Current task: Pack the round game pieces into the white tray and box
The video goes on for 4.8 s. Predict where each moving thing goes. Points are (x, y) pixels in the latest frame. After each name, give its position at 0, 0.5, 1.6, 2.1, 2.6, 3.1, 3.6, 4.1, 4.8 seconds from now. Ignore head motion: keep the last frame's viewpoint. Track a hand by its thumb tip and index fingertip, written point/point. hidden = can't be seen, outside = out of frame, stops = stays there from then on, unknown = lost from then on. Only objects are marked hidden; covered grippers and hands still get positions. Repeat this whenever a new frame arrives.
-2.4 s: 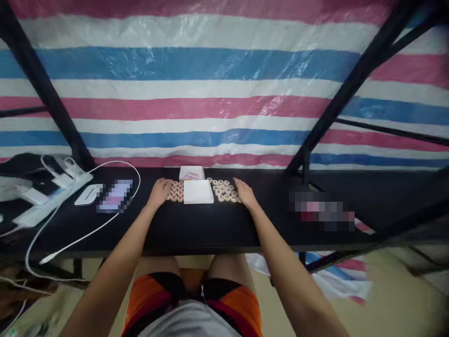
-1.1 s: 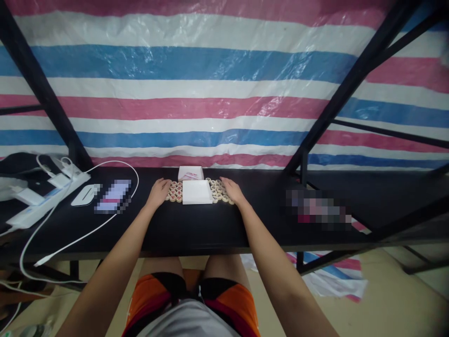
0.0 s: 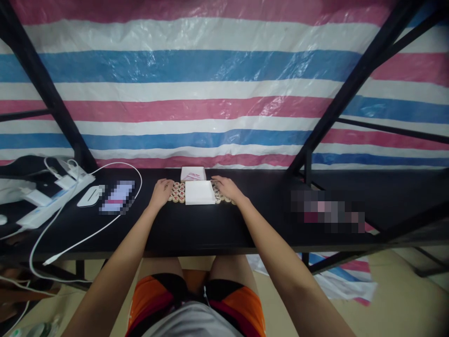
round wooden game piece: hidden hidden hidden hidden (237, 195) (236, 194) (202, 203) (206, 201) (206, 201)
round wooden game piece: hidden hidden hidden hidden hidden hidden hidden (224, 200) (214, 197)
left hand: (172, 182)/(175, 183) (172, 182)/(174, 183) (195, 207)/(199, 200) (193, 207)/(195, 205) (193, 207)/(195, 205) (193, 207)/(196, 205) (193, 207)/(195, 206) (193, 207)/(194, 206) (193, 207)/(195, 202)
right hand: (219, 183)/(211, 178) (236, 185)/(227, 184) (210, 200)/(209, 199) (207, 204)/(208, 204) (235, 196)/(235, 193) (232, 198)/(231, 197) (204, 204)/(203, 205) (226, 200)/(224, 197) (216, 198)/(212, 198)

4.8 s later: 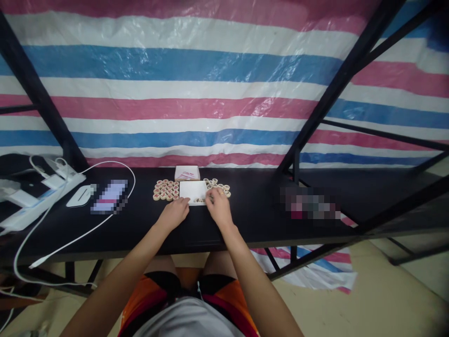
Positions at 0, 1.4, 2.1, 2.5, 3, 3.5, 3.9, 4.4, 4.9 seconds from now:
round wooden game piece: (208, 196) (195, 200) stops
round wooden game piece: hidden (214, 197) (213, 197) (201, 195) (198, 199) (201, 196) (201, 196) (201, 196) hidden
round wooden game piece: hidden hidden hidden hidden hidden hidden (218, 195) (214, 192) (195, 196)
right hand: (209, 196)/(206, 196) (213, 200)/(213, 197) (213, 200)/(210, 197) (203, 196)/(199, 196) (198, 198)/(198, 199) (208, 196)/(207, 195) (220, 199)/(219, 196) (213, 195)/(213, 194) (195, 198)/(195, 198)

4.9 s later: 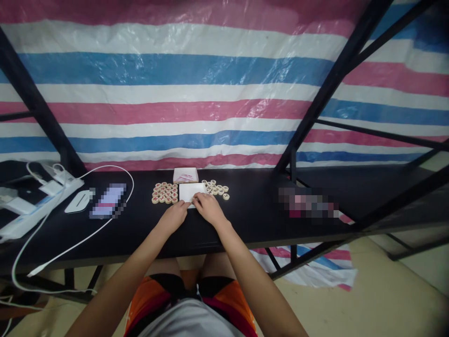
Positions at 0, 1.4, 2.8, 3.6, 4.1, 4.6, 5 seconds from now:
round wooden game piece: hidden hidden hidden hidden (211, 193) (201, 196) (188, 201)
right hand: (194, 200)/(194, 200) (197, 201)/(196, 201) (194, 200)/(192, 198) (209, 197)/(206, 193) (214, 201)/(211, 193) (202, 198)/(200, 197) (190, 206)/(188, 205)

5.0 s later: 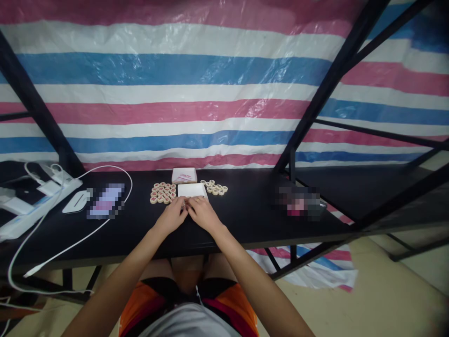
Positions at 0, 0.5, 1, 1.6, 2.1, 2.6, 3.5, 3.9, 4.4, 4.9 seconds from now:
round wooden game piece: hidden hidden hidden hidden (216, 194) (220, 194) (216, 191) (203, 194) (199, 194) (199, 196)
right hand: (189, 207)/(186, 206) (192, 210)/(187, 205) (191, 208)/(191, 207) (192, 208)/(192, 207) (220, 202)/(214, 194) (222, 201)/(221, 192) (215, 196)/(212, 191) (204, 198)/(202, 192) (201, 197)/(201, 195) (197, 198)/(198, 193)

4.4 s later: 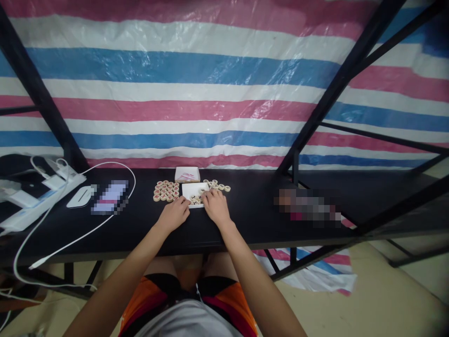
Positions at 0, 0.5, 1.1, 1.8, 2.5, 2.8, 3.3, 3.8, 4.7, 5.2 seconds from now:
round wooden game piece: hidden hidden hidden (216, 195) (194, 199) (194, 199) (194, 201) (196, 200) hidden hidden
left hand: (187, 208)/(190, 205) (187, 208)/(190, 205) (188, 208)/(190, 205) (188, 207)/(190, 205) (188, 207)/(190, 205) (189, 208)/(193, 200) (188, 207)/(192, 199) (188, 208)/(189, 195) (190, 209)/(194, 195) (192, 209)/(193, 198)
right hand: (204, 196)/(204, 194) (200, 197)/(200, 192) (201, 197)/(201, 195) (220, 198)/(215, 192) (196, 202)/(196, 202) (196, 204)/(194, 205) (195, 204)/(194, 202) (196, 205)/(195, 205) (203, 198)/(204, 200) (202, 199)/(201, 196)

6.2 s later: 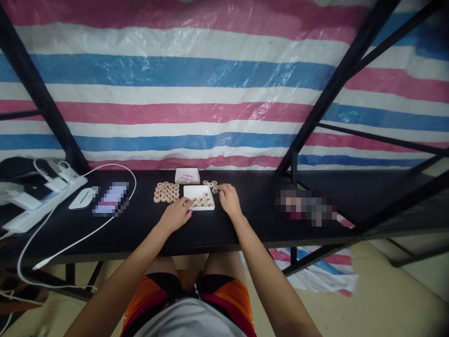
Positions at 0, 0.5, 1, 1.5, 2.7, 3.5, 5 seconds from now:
round wooden game piece: (219, 189) (216, 192) (212, 191) (200, 195) hidden hidden hidden
round wooden game piece: (228, 189) (228, 189) (228, 189) (228, 189) (197, 195) (197, 194) hidden
round wooden game piece: hidden hidden hidden (222, 187) (222, 187) (221, 188) (209, 192)
left hand: (191, 210)/(194, 203) (191, 209)/(193, 206) (191, 209)/(193, 208) (190, 209)/(193, 208) (191, 210)/(194, 208) (190, 210)/(194, 208) (202, 204)/(199, 198)
right hand: (222, 192)/(215, 189) (217, 196)/(215, 194) (213, 192)/(210, 191) (200, 198)/(198, 197) (196, 197)/(194, 195) (222, 192)/(219, 185) (207, 193)/(206, 191)

